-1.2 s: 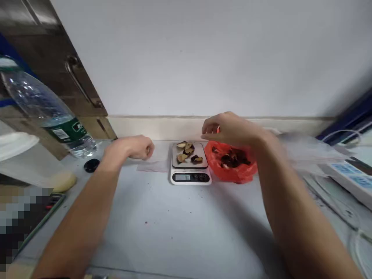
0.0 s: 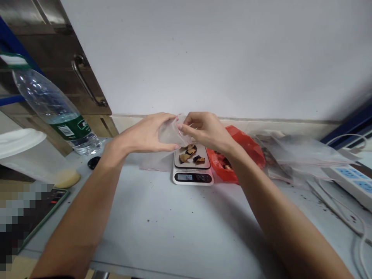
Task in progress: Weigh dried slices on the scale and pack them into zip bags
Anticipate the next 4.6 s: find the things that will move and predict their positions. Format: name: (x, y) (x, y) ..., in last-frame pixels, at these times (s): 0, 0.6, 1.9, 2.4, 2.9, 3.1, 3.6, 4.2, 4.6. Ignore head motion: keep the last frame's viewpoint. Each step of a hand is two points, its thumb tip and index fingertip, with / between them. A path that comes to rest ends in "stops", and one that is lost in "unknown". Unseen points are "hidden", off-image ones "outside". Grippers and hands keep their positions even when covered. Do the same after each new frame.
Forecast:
clear zip bag: (173, 133) (154, 149) (164, 154) (160, 151) (159, 159) (162, 158) (168, 156) (174, 154) (186, 151)
bunch of dried slices: (191, 155) (190, 156) (192, 155) (191, 158) (192, 147) (183, 139) (163, 164) (171, 164) (187, 161)
left hand: (183, 149)/(178, 120) (164, 155)/(162, 144) (179, 154)/(180, 141) (173, 151)/(173, 137) (174, 161)/(171, 151) (177, 159)/(175, 148) (176, 157)/(177, 147) (182, 148)/(187, 131) (182, 134)/(181, 119)
right hand: (174, 128)/(187, 135) (182, 148)/(180, 148) (171, 133)/(174, 130) (183, 153)/(183, 145) (186, 148)/(187, 146) (182, 142)/(181, 139) (202, 160)/(195, 158) (191, 140)/(192, 142) (185, 138)/(198, 135)

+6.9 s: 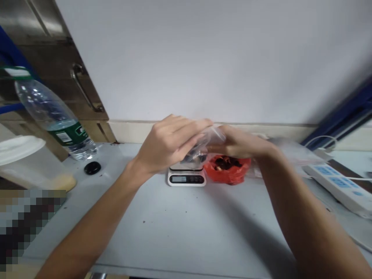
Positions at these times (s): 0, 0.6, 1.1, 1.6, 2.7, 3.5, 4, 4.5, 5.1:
clear zip bag: (201, 144) (269, 147) (280, 148) stops
bunch of dried slices: hidden hidden hidden (225, 156) (230, 138) (179, 154) (182, 151) stops
left hand: (200, 133)/(209, 130) (208, 162)/(213, 163) (209, 159)/(212, 161) (198, 153)/(204, 155) (182, 149)/(185, 149) (163, 158)/(166, 151) stops

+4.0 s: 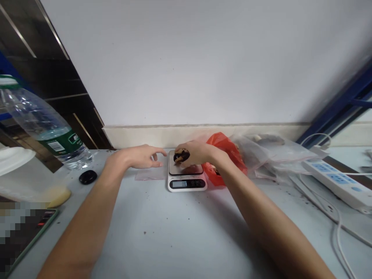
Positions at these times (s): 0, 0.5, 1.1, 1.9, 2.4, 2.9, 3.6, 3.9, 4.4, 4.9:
clear zip bag: (151, 174) (151, 174) (151, 174) (151, 174) (151, 174) (157, 159) (174, 146) (175, 143) (154, 159) (160, 160)
left hand: (163, 164)/(166, 156) (163, 165)/(166, 156) (162, 165)/(165, 156) (163, 165)/(166, 157) (152, 183)/(154, 173) (149, 160)/(152, 161) (163, 129)/(161, 124) (184, 166)/(180, 119) (163, 167)/(158, 150) (173, 170)/(166, 159)
right hand: (182, 167)/(176, 160) (184, 155)/(180, 143) (189, 148)/(187, 139) (193, 147)/(191, 139) (225, 159)/(215, 155) (198, 147)/(190, 146) (183, 142)/(184, 146) (167, 141)/(182, 141) (176, 161)/(174, 154) (179, 159)/(172, 155)

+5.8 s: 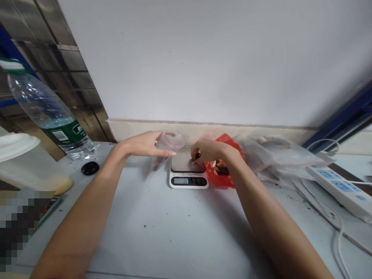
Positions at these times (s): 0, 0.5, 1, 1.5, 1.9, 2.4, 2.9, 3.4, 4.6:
clear zip bag: (166, 149) (162, 157) (164, 159) (161, 156) (157, 155) (156, 156) (156, 156) (156, 156) (168, 157)
bunch of dried slices: (158, 163) (152, 167) (156, 170) (152, 166) (147, 166) (148, 166) (147, 166) (147, 166) (157, 170)
left hand: (175, 155)/(175, 136) (174, 163)/(176, 145) (179, 166)/(178, 149) (172, 160)/(174, 142) (168, 159)/(168, 140) (169, 160)/(168, 141) (168, 160)/(168, 142) (168, 161)/(168, 142) (179, 167)/(182, 144)
right hand: (203, 164)/(192, 163) (195, 155)/(193, 158) (177, 142)/(180, 143) (192, 156)/(191, 158) (196, 149)/(190, 149) (196, 151)/(190, 150) (195, 152)/(189, 151) (196, 159)/(189, 157) (191, 142)/(190, 145)

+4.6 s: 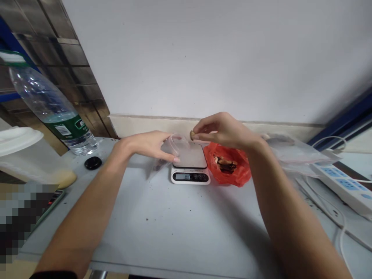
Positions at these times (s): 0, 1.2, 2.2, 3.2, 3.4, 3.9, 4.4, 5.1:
clear zip bag: (170, 153) (190, 144) (186, 138) (304, 96) (279, 145) (282, 144) stops
bunch of dried slices: (159, 165) (189, 156) (179, 149) (285, 98) (274, 135) stops
left hand: (180, 162)/(183, 140) (179, 126)/(175, 129) (171, 116)/(170, 120) (264, 126)/(261, 130) (254, 136)/(253, 142) (208, 144)/(210, 141) (179, 155)/(183, 157) (175, 156)/(176, 159)
right hand: (193, 138)/(192, 140) (199, 132)/(208, 128) (204, 122)/(204, 127) (319, 100)/(295, 91) (270, 163)/(260, 143) (249, 143)/(239, 145) (236, 156)/(227, 159) (235, 154)/(236, 163)

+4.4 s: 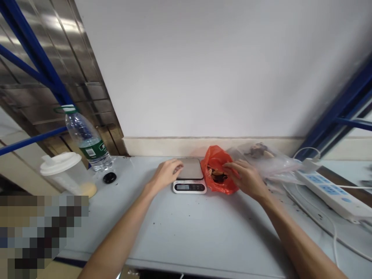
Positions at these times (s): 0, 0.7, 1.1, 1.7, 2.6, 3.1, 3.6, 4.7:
clear zip bag: (264, 156) (264, 156) (264, 156) (264, 156) (258, 159) (244, 143) (203, 145) (191, 162)
bunch of dried slices: (260, 150) (260, 150) (260, 150) (260, 150) (252, 150) (230, 140) (193, 148) (186, 165)
left hand: (180, 169)/(183, 169) (177, 169)/(178, 172) (179, 168)/(177, 175) (178, 170)/(179, 173) (226, 176)/(223, 174) (216, 150)/(214, 143) (192, 136)/(187, 129) (198, 162)/(196, 167)
right hand: (225, 168)/(219, 170) (224, 166)/(227, 173) (225, 166)/(227, 173) (229, 165)/(225, 167) (252, 155)/(250, 148) (240, 140)/(235, 141) unknown

